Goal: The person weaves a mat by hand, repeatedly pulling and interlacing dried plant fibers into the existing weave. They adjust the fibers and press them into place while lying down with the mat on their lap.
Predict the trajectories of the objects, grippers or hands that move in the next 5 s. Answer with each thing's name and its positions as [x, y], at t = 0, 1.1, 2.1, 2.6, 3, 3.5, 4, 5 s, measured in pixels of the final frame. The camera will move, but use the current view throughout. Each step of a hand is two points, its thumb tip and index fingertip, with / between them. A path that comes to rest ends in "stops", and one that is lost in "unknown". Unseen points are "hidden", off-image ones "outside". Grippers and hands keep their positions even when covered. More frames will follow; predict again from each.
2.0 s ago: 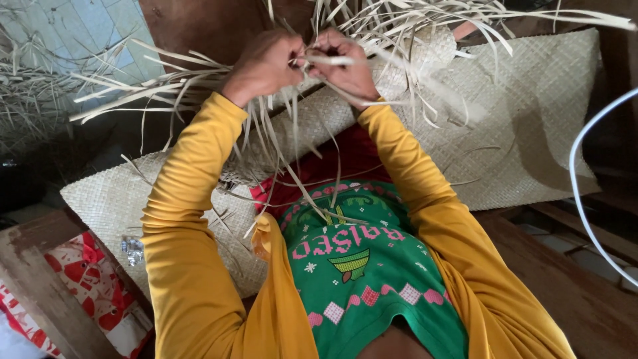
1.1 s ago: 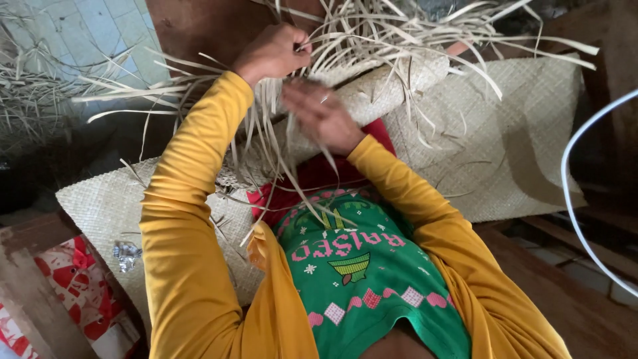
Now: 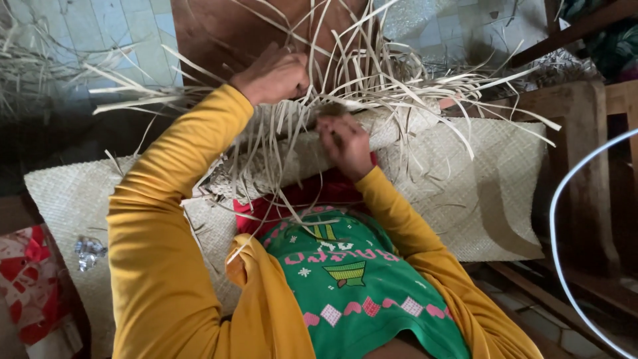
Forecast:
partly woven rolled mat with loose fiber strips: [314, 135] [319, 130] [319, 125] [321, 122] [312, 124] [314, 126] stops
left hand: [296, 96]/[292, 97] [315, 101]/[324, 104] unknown
right hand: [321, 129]/[322, 127] [332, 92]/[330, 90] [314, 119]/[305, 110] [306, 131]/[302, 126] [303, 136]/[303, 126] [312, 125]/[305, 112] [313, 93]/[309, 82] [300, 106]/[293, 105]

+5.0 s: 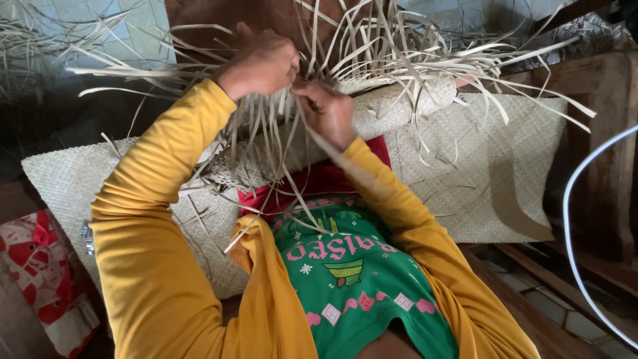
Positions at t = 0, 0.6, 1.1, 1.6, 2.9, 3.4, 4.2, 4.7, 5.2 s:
left hand: [296, 72]/[285, 86] [302, 74]/[296, 82] [306, 68]/[302, 80] [307, 65]/[309, 72] [306, 69]/[312, 73] [302, 76]/[291, 84] [306, 72]/[304, 79] [312, 73]/[308, 82] [314, 77]/[297, 84]
right hand: [301, 91]/[293, 91] [304, 86]/[302, 76] [295, 95]/[300, 98] [324, 101]/[318, 80] [314, 85]/[312, 89] [323, 69]/[322, 75] [311, 85]/[313, 85] [315, 87]/[316, 81] [308, 86]/[307, 98]

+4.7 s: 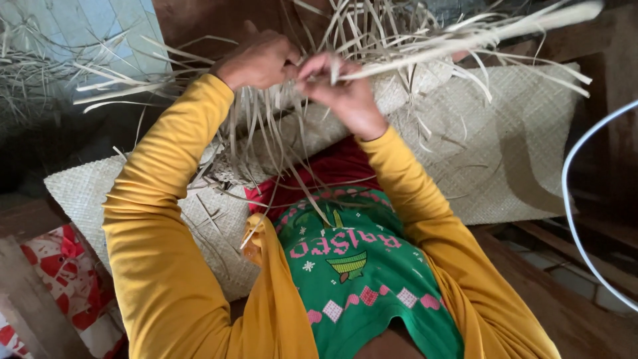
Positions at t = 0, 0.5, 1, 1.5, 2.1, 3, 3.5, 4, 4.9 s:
left hand: [300, 72]/[297, 81] [303, 76]/[287, 85] [298, 77]/[282, 82] [299, 76]/[288, 82] [305, 76]/[288, 79] [307, 81]/[288, 74] [303, 77]/[298, 65] [307, 77]/[318, 61] [304, 11]/[300, 20]
right hand: [300, 85]/[301, 80] [298, 86]/[298, 98] [323, 63]/[320, 67] [306, 77]/[311, 82] [306, 84]/[313, 86] [323, 71]/[320, 69] [321, 75]/[319, 68] [319, 75]/[321, 68] [296, 208]/[273, 160]

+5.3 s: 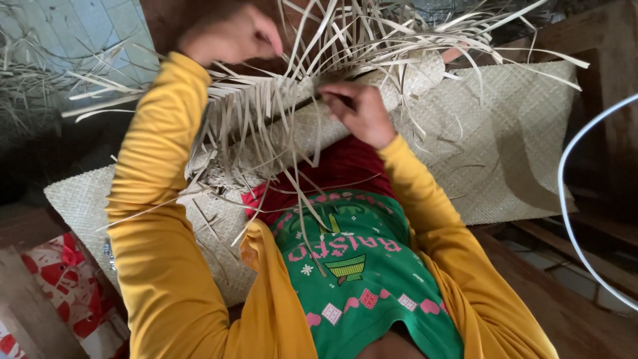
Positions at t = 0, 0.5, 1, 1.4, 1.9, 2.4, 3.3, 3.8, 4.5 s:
left hand: [275, 47]/[281, 52] [293, 70]/[294, 67] [284, 67]/[299, 61] [286, 62]/[289, 66] [295, 45]/[281, 48] [310, 66]/[299, 67] [304, 37]/[299, 5] [290, 59]/[294, 58] [273, 84]/[285, 69]
right hand: [326, 98]/[318, 89] [308, 75]/[305, 72] [313, 108]/[306, 103] [305, 84]/[304, 76] [299, 62]/[308, 54] [298, 64]/[323, 55] [299, 63]/[305, 54] [306, 55]/[299, 41] [315, 87]/[310, 75]

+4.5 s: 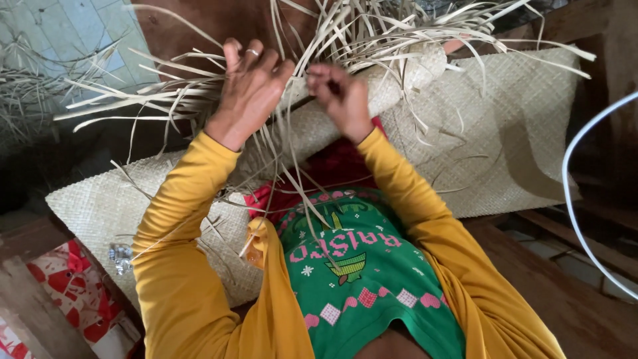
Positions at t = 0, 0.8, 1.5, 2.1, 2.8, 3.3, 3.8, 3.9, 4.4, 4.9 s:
left hand: [268, 85]/[279, 69] [273, 84]/[278, 67] [271, 63]/[268, 60] [282, 78]/[267, 83] [277, 72]/[280, 80] [279, 67]/[281, 73] [278, 70]/[278, 72] [279, 69]/[279, 71] [273, 63]/[281, 74] [285, 71]/[281, 75]
right hand: [311, 86]/[304, 75] [290, 62]/[288, 65] [285, 41]/[282, 33] [330, 32]/[354, 16] [290, 66]/[284, 67] [282, 63]/[285, 61] [281, 64]/[284, 60] [281, 64]/[284, 59] [279, 94]/[270, 85] [288, 84]/[284, 90]

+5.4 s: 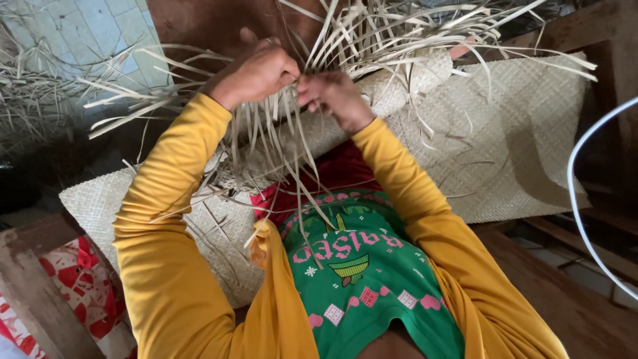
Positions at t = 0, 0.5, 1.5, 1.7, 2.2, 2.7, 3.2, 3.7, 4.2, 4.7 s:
left hand: [291, 82]/[277, 89] [289, 75]/[288, 88] [295, 74]/[295, 73] [296, 69]/[295, 73] [302, 73]/[292, 82] [300, 79]/[290, 89] [299, 74]/[289, 88] [296, 70]/[286, 85] [304, 70]/[284, 79] [334, 37]/[326, 45]
right hand: [303, 84]/[297, 88] [307, 70]/[303, 67] [291, 103]/[287, 99] [291, 119]/[280, 113] [307, 90]/[311, 93] [313, 79]/[307, 83] [315, 66]/[315, 69] [306, 94]/[304, 93] [305, 108]/[302, 99] [285, 124]/[262, 108]

